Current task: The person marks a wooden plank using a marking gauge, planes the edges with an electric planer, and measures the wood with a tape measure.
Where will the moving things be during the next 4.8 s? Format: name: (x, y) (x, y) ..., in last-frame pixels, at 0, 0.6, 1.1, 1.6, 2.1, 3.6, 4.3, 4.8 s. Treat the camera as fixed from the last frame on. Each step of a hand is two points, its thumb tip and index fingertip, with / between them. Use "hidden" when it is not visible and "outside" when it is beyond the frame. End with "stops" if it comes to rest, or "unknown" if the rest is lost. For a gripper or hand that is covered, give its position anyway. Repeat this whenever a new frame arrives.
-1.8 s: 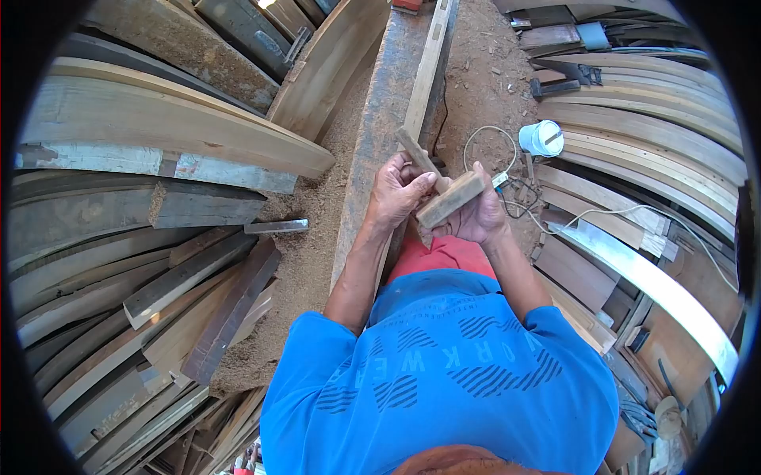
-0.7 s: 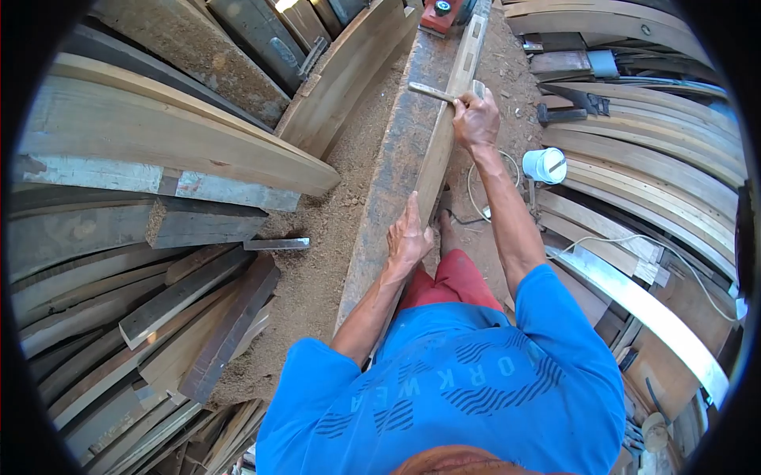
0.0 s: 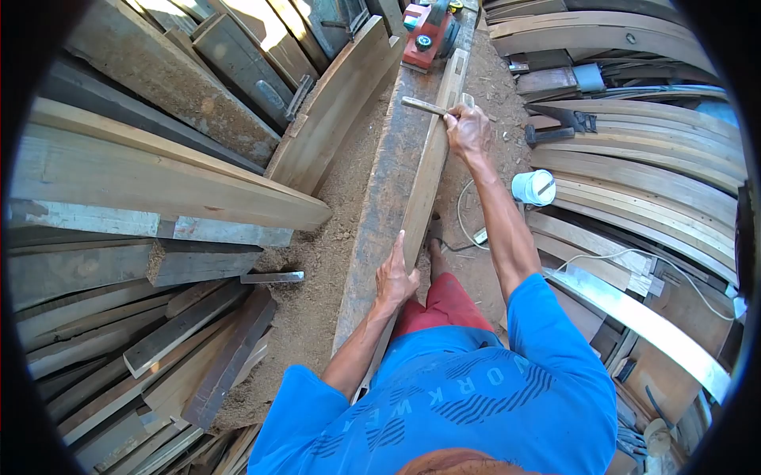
wooden marking gauge: (449, 112) (458, 51) (449, 116) (433, 160) (433, 156) (402, 254) (392, 283) (370, 360)
long mortised wooden plank: (420, 208) (422, 199) (422, 203) (410, 234) (410, 238) (380, 331) (373, 353) (368, 374)
left hand: (414, 271)/(397, 229) (412, 271)/(397, 230) (413, 273)/(398, 232) (404, 292)/(389, 257) (404, 288)/(389, 252) (375, 373)/(359, 356) (369, 385)/(355, 364) (367, 402)/(351, 381)
right hand: (448, 114)/(453, 112) (457, 57)/(462, 56) (453, 123)/(455, 120) (440, 172)/(437, 163) (435, 160)/(439, 155) (404, 263)/(411, 255) (393, 292)/(401, 283) (370, 368)/(378, 360)

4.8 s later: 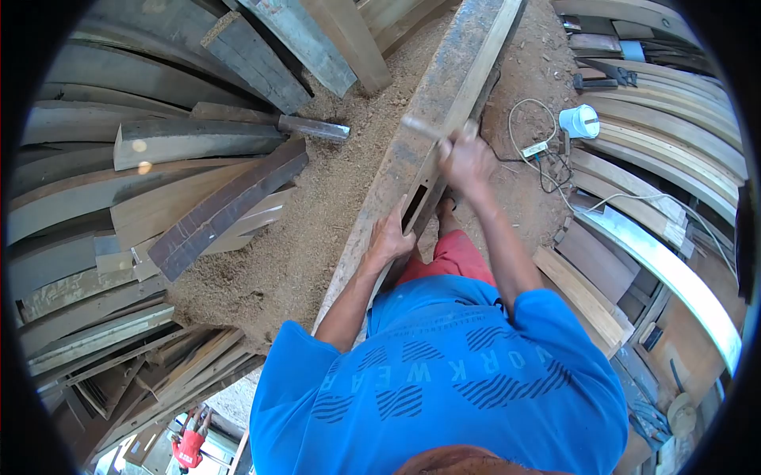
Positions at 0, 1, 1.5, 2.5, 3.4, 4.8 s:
wooden marking gauge: (445, 137) (426, 175) (446, 136) (396, 234) (373, 284) (368, 283)
long mortised wooden plank: (430, 178) (417, 193) (403, 224) (379, 267) (377, 269) (353, 317)
left hand: (415, 233)/(401, 196) (395, 256)/(385, 223) (363, 321)/(349, 296) (362, 325)/(347, 305) (363, 324)/(347, 307) (329, 378)/(318, 363)
right hand: (444, 145)/(453, 144) (423, 184)/(432, 179) (454, 146)/(457, 137) (398, 240)/(406, 234) (372, 291)/(382, 283) (371, 292)/(381, 283)

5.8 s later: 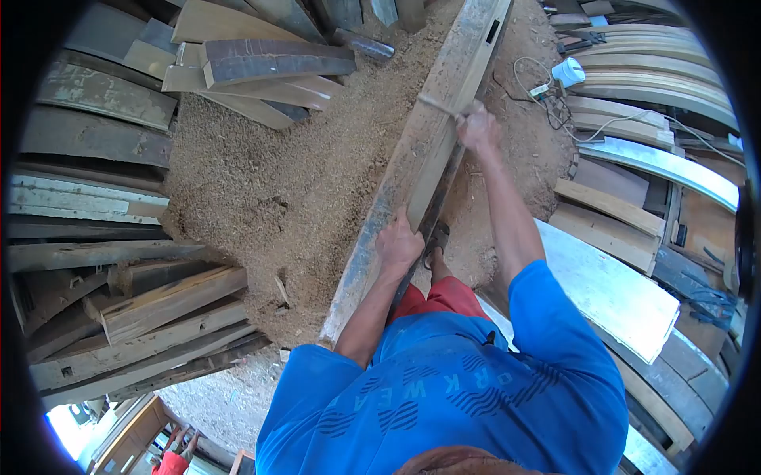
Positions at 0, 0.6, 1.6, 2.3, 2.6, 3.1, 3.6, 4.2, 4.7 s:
wooden marking gauge: (457, 114) (463, 99) (445, 132) (402, 225) (387, 261) (355, 339) (378, 274) (333, 377) (345, 355)
long mortised wooden plank: (440, 148) (444, 140) (402, 233) (392, 257) (378, 288) (375, 306) (365, 320) (356, 334) (355, 335)
left hand: (416, 235)/(400, 211) (417, 233)/(401, 208) (356, 359)/(342, 340) (356, 354)/(339, 337) (357, 355)/(339, 339) (348, 375)/(339, 345) (344, 383)/(333, 354) (343, 379)/(336, 357) (342, 380)/(334, 360)
right hand: (460, 117)/(464, 115) (465, 101)/(472, 101) (449, 139)/(456, 130) (414, 235)/(416, 225) (398, 270)/(398, 260) (355, 346)/(363, 338) (383, 283)/(392, 273) (333, 383)/(342, 377) (345, 362)/(352, 354)

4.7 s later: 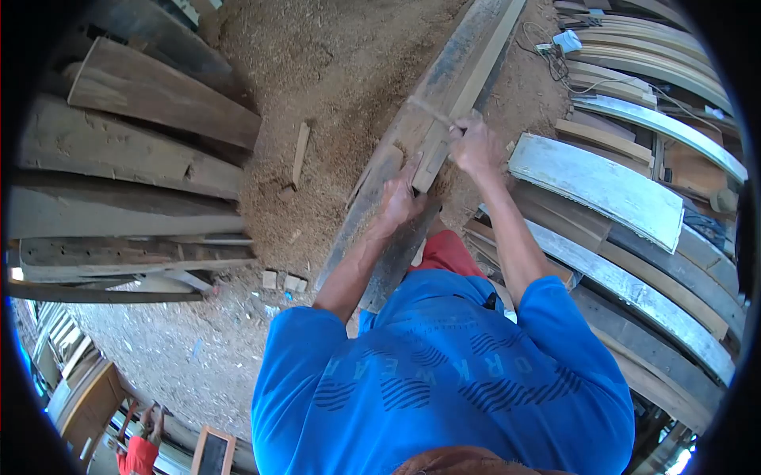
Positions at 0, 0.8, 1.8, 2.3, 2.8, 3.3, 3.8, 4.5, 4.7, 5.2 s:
wooden marking gauge: (452, 122) (437, 156) (446, 146) (444, 146) (463, 90) (485, 56) (513, 3) outside outside outside
long mortised wooden plank: (468, 95) (455, 105) (436, 117) (434, 122) (463, 81) (505, 39) (493, 31) outside outside outside
left hand: (420, 196)/(418, 156) (420, 198)/(417, 158) (419, 192)/(418, 166) (420, 192)/(414, 161) (423, 198)/(415, 161) (448, 152)/(433, 129) (454, 144)/(429, 120) (500, 43)/(482, 27) (500, 48)/(483, 29) (501, 50)/(484, 37)
right hand: (454, 129)/(458, 126) (438, 152)/(444, 155) (447, 148)/(448, 149) (444, 153)/(454, 148) (469, 98)/(474, 95) (494, 63)/(492, 64) (521, 10)/(518, 10) outside outside outside

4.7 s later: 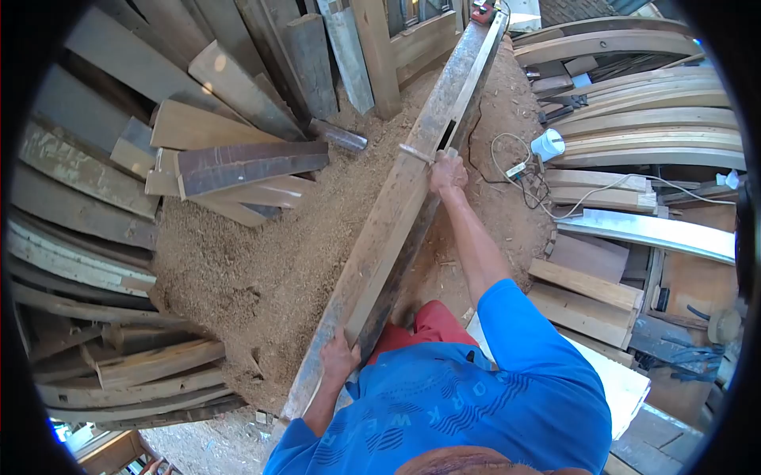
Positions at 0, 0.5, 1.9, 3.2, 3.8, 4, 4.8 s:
wooden marking gauge: (430, 160) (457, 101) (491, 139) (477, 147) (489, 135) (491, 138) (470, 130)
long mortised wooden plank: (410, 214) (427, 172) (448, 129) (443, 127) (440, 114) (438, 109) (441, 127)
left hand: (356, 348)/(339, 326) (359, 347)/(342, 334) (432, 183)/(415, 165) (429, 214)/(410, 165) (408, 190)/(390, 173) (403, 190)/(389, 174) (399, 222)/(383, 209)
right hand: (437, 163)/(438, 161) (462, 108)/(464, 103) (492, 136)/(490, 139) (484, 140)/(470, 143) (498, 130)/(483, 130) (499, 132)/(486, 133) (477, 122)/(461, 124)

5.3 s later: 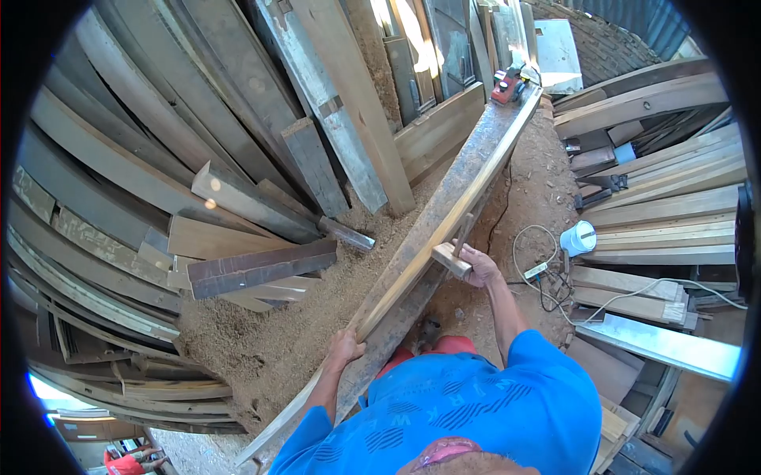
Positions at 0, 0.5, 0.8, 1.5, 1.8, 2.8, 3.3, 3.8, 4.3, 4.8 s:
wooden marking gauge: (453, 256) (450, 262) (461, 257) (452, 280) (482, 294) (538, 216) (588, 232) (601, 184) (569, 67) (530, 43)
long mortised wooden plank: (414, 271) (409, 273) (416, 277) (417, 281) (409, 286) (442, 242) (513, 127) (520, 113) (513, 123) (509, 122)
left hand: (363, 346)/(355, 325) (353, 358)/(345, 345) (364, 359)/(357, 347) (364, 370)/(352, 347) (408, 315)/(392, 287) (433, 273)/(422, 258) (504, 154)/(491, 136) (513, 134)/(500, 127) (514, 130)/(501, 123) (521, 103)/(519, 125)
right hand: (462, 250)/(453, 241) (461, 259)/(446, 257) (473, 253)/(457, 246) (464, 274)/(451, 270) (493, 289)/(482, 287) (544, 206)/(537, 208) (590, 229)/(586, 230) (605, 179)/(602, 180) (571, 66)/(568, 67) (532, 41)/(529, 41)

